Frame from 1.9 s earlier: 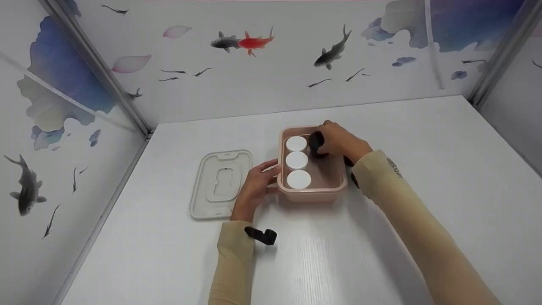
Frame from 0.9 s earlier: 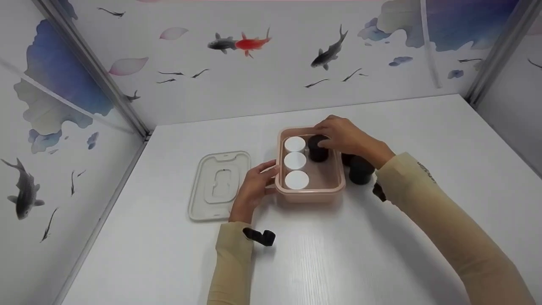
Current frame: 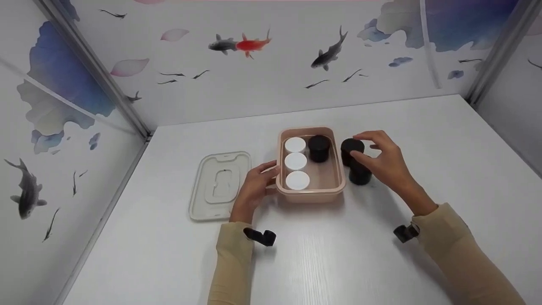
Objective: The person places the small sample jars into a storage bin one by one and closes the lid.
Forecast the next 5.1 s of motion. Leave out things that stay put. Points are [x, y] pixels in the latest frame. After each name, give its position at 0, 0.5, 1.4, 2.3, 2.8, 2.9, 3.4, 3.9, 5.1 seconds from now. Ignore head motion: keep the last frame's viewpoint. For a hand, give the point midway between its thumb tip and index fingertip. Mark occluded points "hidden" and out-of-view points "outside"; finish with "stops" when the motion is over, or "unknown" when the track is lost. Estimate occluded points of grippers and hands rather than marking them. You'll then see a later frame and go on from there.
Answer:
black sample jar: [360, 173] [360, 173] [361, 169] [359, 158] [346, 148] [344, 147] [332, 146] [323, 152] [318, 164]
right hand: [355, 146] [359, 153] [362, 165] [359, 151] [347, 144] [344, 143] [333, 141] [322, 150] [320, 163]

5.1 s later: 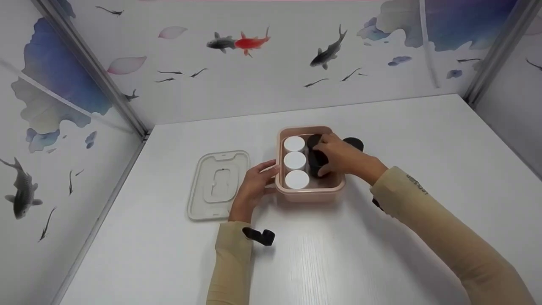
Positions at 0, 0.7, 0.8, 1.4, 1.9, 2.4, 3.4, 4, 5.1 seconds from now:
black sample jar: [353, 145] [353, 145] [353, 145] [351, 151] [352, 145] [349, 137] [325, 164] [324, 170] [322, 177]
right hand: [319, 162] [339, 143] [346, 139] [352, 146] [353, 141] [350, 133] [326, 161] [323, 168] [323, 179]

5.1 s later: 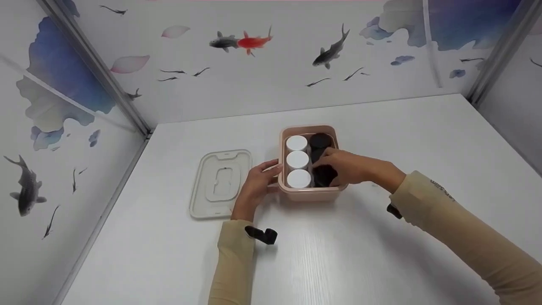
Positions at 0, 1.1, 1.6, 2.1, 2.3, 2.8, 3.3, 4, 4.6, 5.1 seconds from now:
white plastic bin lid: [221, 183] [221, 183] [222, 184] [222, 178] [223, 176] [227, 170] [241, 167] [250, 165] [269, 160] [295, 144]
left hand: [285, 164] [203, 181] [196, 198] [196, 190] [197, 185] [214, 179] [238, 178] [243, 184] [253, 184] [267, 157]
right hand: [325, 178] [255, 171] [251, 193] [256, 193] [253, 190] [232, 168] [237, 157] [262, 151] [294, 146] [329, 139]

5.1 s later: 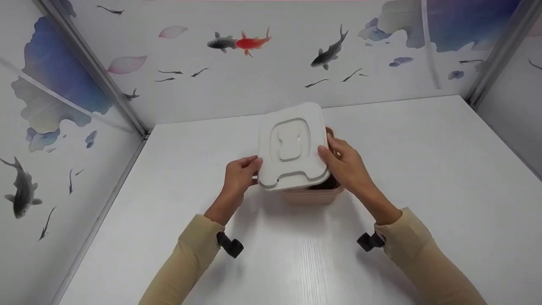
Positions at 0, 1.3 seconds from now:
white plastic bin lid: [292, 146] [308, 156]
left hand: [265, 159] [281, 162]
right hand: [326, 141] [341, 155]

